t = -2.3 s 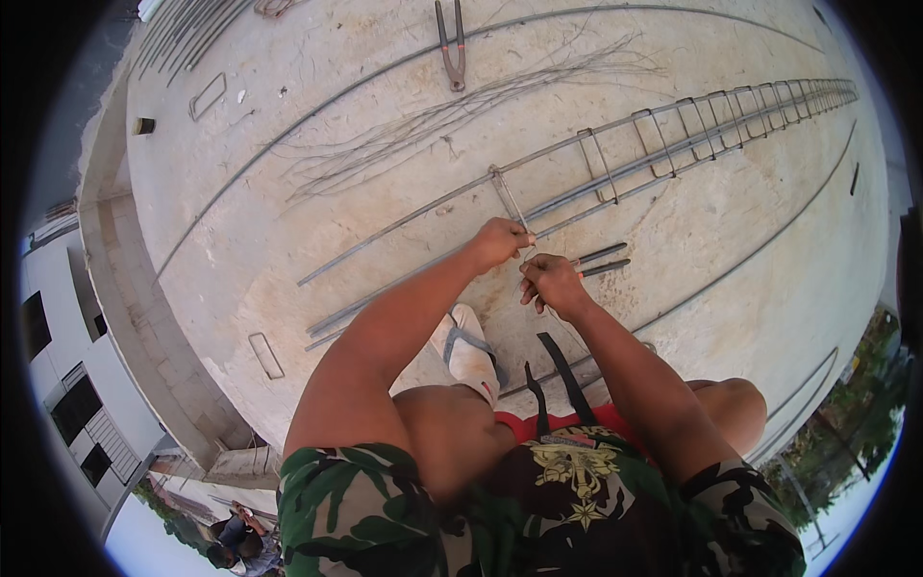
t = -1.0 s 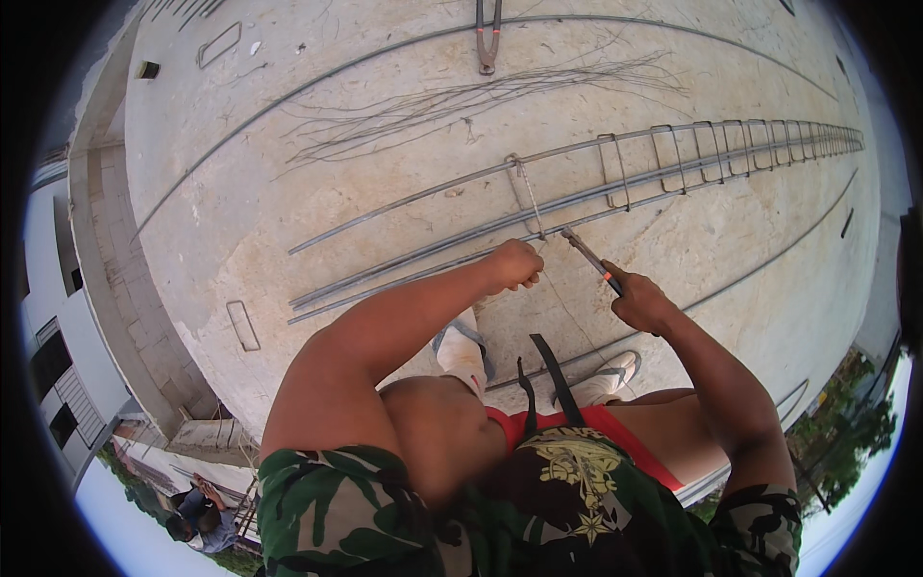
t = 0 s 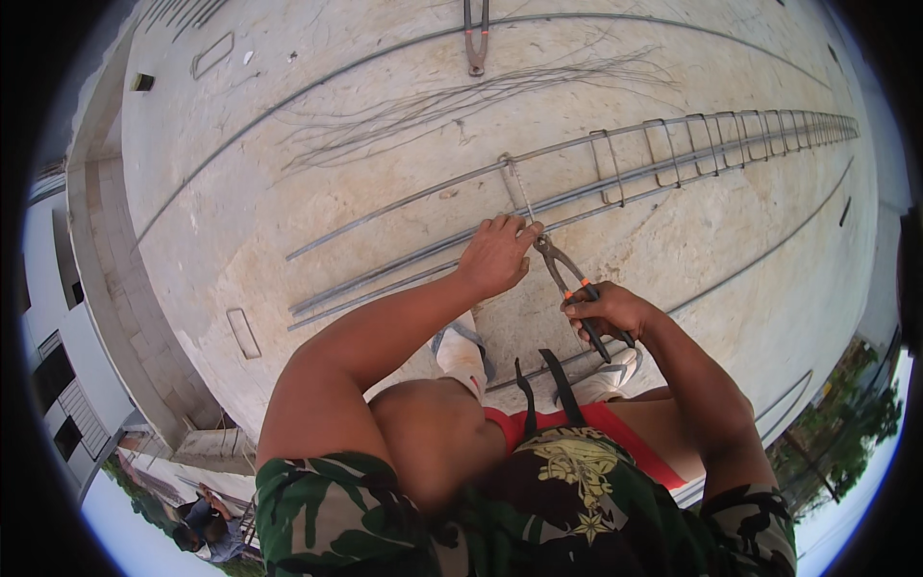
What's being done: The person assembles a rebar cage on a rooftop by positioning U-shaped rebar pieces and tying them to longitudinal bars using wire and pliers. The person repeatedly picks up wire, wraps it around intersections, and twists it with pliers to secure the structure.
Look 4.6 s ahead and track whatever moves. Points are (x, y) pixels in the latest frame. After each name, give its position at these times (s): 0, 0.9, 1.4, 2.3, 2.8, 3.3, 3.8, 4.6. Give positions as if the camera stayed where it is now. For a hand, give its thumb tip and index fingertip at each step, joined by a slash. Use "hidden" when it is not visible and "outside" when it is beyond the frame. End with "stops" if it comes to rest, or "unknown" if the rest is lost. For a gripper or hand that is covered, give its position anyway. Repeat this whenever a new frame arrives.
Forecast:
pliers with black and orange handles: (574, 288) (572, 293) (572, 298) (564, 295) (576, 300) (573, 268) stops
left hand: (530, 256)/(532, 233) (568, 286)/(574, 282) (568, 296)/(580, 288) (566, 300)/(582, 295) (564, 307)/(582, 300) (293, 26)/(277, 5) (660, 204)/(640, 204) outside
right hand: (568, 309)/(569, 316) (578, 324)/(585, 321) (579, 324)/(561, 331) (586, 334)/(600, 321) (599, 333)/(603, 322) (625, 322)/(625, 279) (721, 171)/(717, 148) outside/(679, 576)

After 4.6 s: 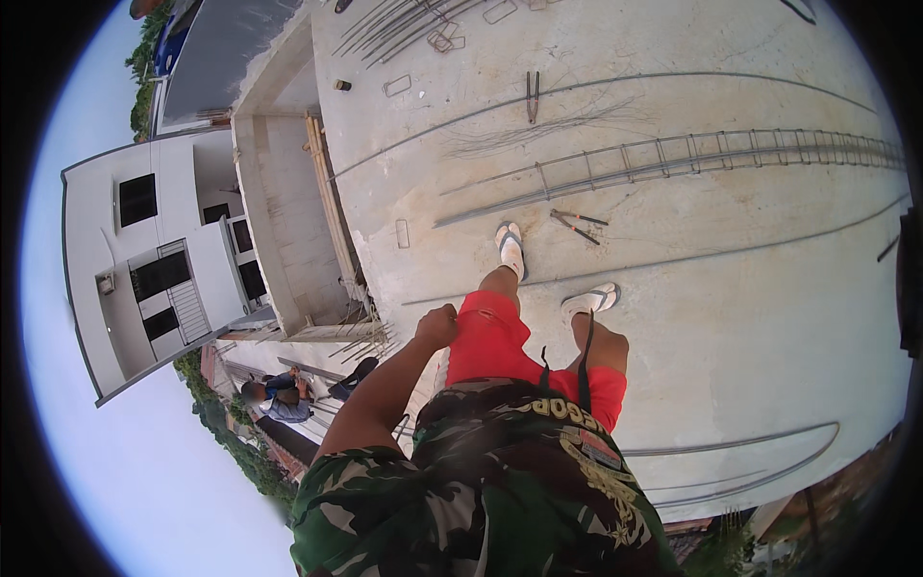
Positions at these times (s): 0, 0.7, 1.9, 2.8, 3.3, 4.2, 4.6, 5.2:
left hand: (454, 322)/(450, 319) (556, 237)/(550, 236) (867, 229)/(862, 226) (895, 212)/(890, 213) (879, 322)/(875, 327) (865, 324)/(862, 324) (889, 310)/(887, 310) (887, 307)/(884, 310)
right hand: (599, 470)/(598, 468) (699, 436)/(706, 424) (851, 374)/(845, 373) unknown

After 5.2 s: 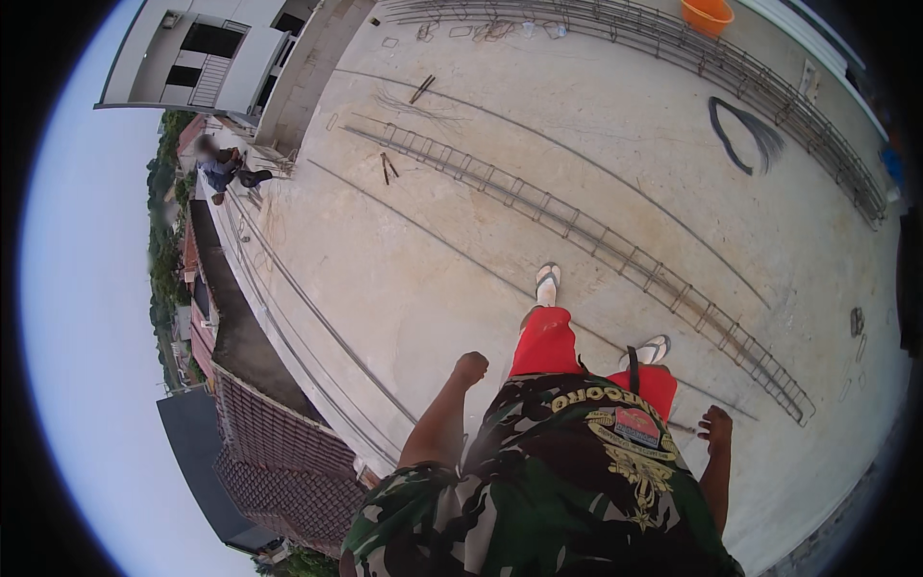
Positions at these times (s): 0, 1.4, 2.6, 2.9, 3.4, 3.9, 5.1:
long rebar cage: (574, 226) (574, 226) (561, 222) (561, 222) (562, 233) (571, 226) (616, 237)
left hand: (487, 365)/(486, 366) (487, 267)/(486, 271) (521, 224)/(521, 223) (521, 223)/(521, 221) (527, 222)/(525, 220) (538, 210)/(537, 207) (516, 191)/(515, 186)
right hand: (709, 412)/(708, 408) (628, 370)/(631, 371) (637, 298)/(643, 297) (639, 298)/(646, 297) (654, 290)/(662, 294) (659, 272)/(663, 272) (675, 263)/(687, 258)

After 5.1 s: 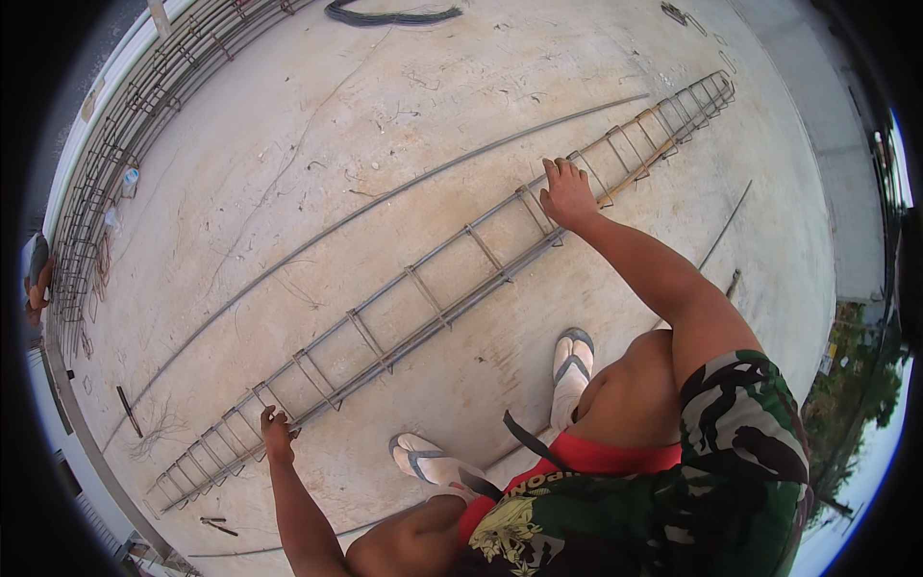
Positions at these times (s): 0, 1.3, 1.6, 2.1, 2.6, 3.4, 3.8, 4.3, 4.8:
long rebar cage: (440, 288) (381, 342) (454, 279) (446, 281) (481, 277) (328, 381) stops
left hand: (282, 414)/(276, 407) (304, 401)/(298, 398) (295, 419)/(292, 416) (293, 423)/(292, 422) (316, 402)/(325, 406) outside outside outside outside
right hand: (542, 195)/(544, 170) (563, 224)/(570, 225) (557, 238)/(556, 232) (558, 225)/(568, 234) (585, 214)/(594, 208) (714, 395)/(705, 394) (876, 221)/(815, 177) outside/(694, 565) outside

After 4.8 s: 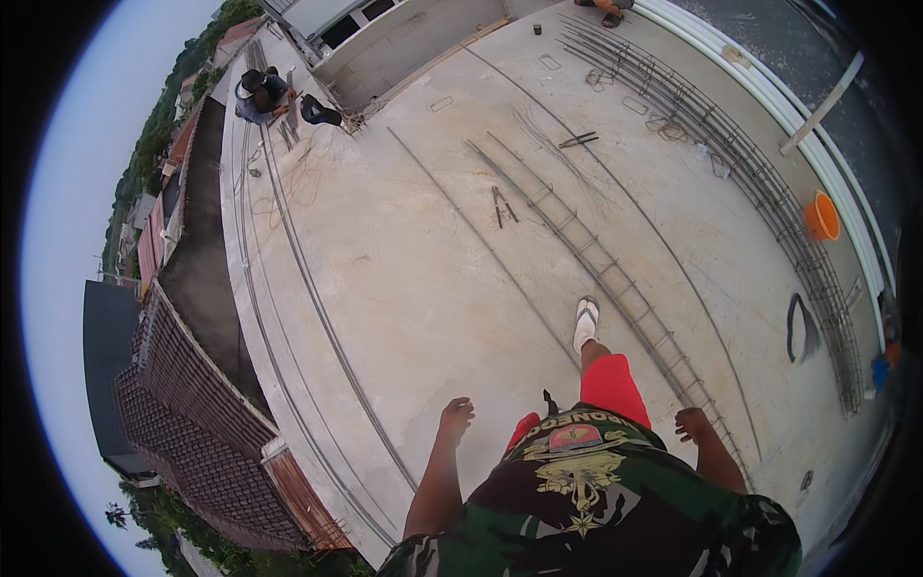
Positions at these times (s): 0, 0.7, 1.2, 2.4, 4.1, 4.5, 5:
pliers with black and orange handles: (502, 205) (502, 205) (502, 205) (498, 205) (464, 228) (454, 233) (406, 232)
bundle of thin tie wires: (562, 159) (562, 159) (562, 159) (575, 178) (585, 188) (581, 190) (567, 188)
single strand of tie wire: hidden hidden hidden (507, 235) (487, 261) (470, 268) (447, 274)
left hand: (471, 407)/(469, 401) (422, 366)/(426, 365) (430, 252)/(431, 256) (502, 208)/(488, 210) (462, 234)/(460, 233) (449, 240)/(446, 238) (402, 241)/(397, 239)
right hand: (678, 415)/(676, 414) (632, 272)/(634, 275) (586, 270)/(588, 277) (574, 180)/(580, 179) (591, 202)/(597, 202) (588, 203)/(592, 203) (587, 220)/(593, 227)

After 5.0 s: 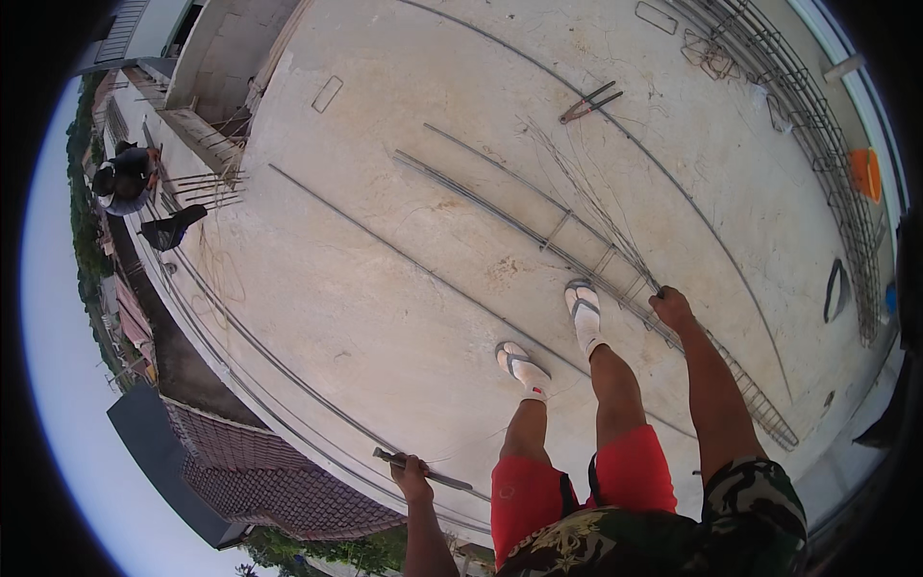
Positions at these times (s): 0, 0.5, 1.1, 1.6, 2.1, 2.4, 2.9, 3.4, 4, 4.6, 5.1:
pliers with black and orange handles: (420, 470) outside (394, 553) (485, 563) (547, 547) (625, 525) (721, 503) (765, 473) (801, 456) (785, 467) (757, 504)
bundle of thin tie wires: (613, 231) (696, 499) outside (597, 575) (585, 571) (623, 573) (656, 557) (723, 558) (696, 543) (699, 544) (709, 553)
single strand of tie wire: (483, 444) (447, 494) hidden hidden hidden hidden hidden hidden hidden hidden hidden
left hand: (413, 458)/(406, 458) (393, 490)/(388, 482) (386, 512)/(382, 509) (496, 549)/(499, 549) (555, 533)/(560, 523) (630, 512)/(633, 500) (720, 503)/(727, 490) (754, 480)/(756, 471) (799, 453)/(800, 449) (781, 468)/(784, 461) (756, 496)/(757, 491)
right hand: (654, 298)/(659, 299) (708, 427)/(709, 430) (599, 551)/(599, 551) (555, 556)/(551, 555) (548, 560)/(543, 561) (582, 565)/(579, 566) (624, 550)/(624, 548) (691, 547)/(685, 546) (672, 547)/(667, 548) (675, 547)/(669, 547) (684, 555)/(680, 557)

